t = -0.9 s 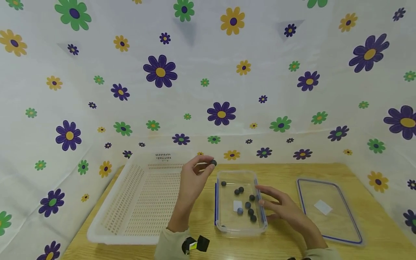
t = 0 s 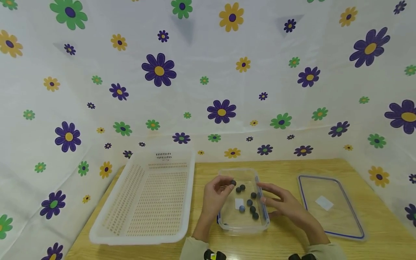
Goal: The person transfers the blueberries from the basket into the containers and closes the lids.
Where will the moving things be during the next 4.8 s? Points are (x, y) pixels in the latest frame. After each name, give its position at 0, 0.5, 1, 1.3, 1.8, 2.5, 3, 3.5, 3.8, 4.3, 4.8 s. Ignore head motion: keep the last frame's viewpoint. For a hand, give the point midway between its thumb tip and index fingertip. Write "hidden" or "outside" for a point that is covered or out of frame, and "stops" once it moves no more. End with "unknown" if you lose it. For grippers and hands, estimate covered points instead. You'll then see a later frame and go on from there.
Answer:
dark blueberry: (233, 183) (234, 184) (244, 203) stops
clear plastic lid with blue rim: (330, 206) (330, 206) (330, 206) (330, 206) (330, 206) (330, 206) (329, 207) (327, 207) (323, 197) (306, 179) (279, 180)
left hand: (234, 180) (234, 182) (235, 182) (239, 182) (266, 192) (305, 202) (305, 198) unknown
right hand: (259, 189) (260, 189) (259, 188) (260, 188) (283, 178) (332, 178) (345, 195) (343, 195) (342, 184) (325, 171) (298, 170)

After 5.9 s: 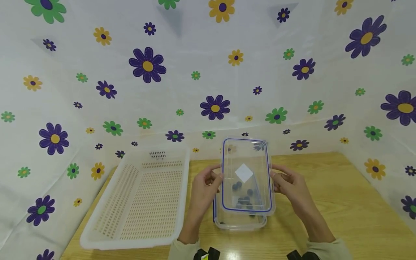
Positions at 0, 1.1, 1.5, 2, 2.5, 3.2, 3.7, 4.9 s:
clear plastic lid with blue rim: (246, 176) (243, 174) (241, 175) (241, 184) (239, 191) stops
left hand: (223, 169) (216, 171) (218, 174) (219, 180) (219, 187) (221, 189) (221, 187) (221, 184)
right hand: (269, 168) (267, 168) (264, 170) (260, 177) (255, 184) stops

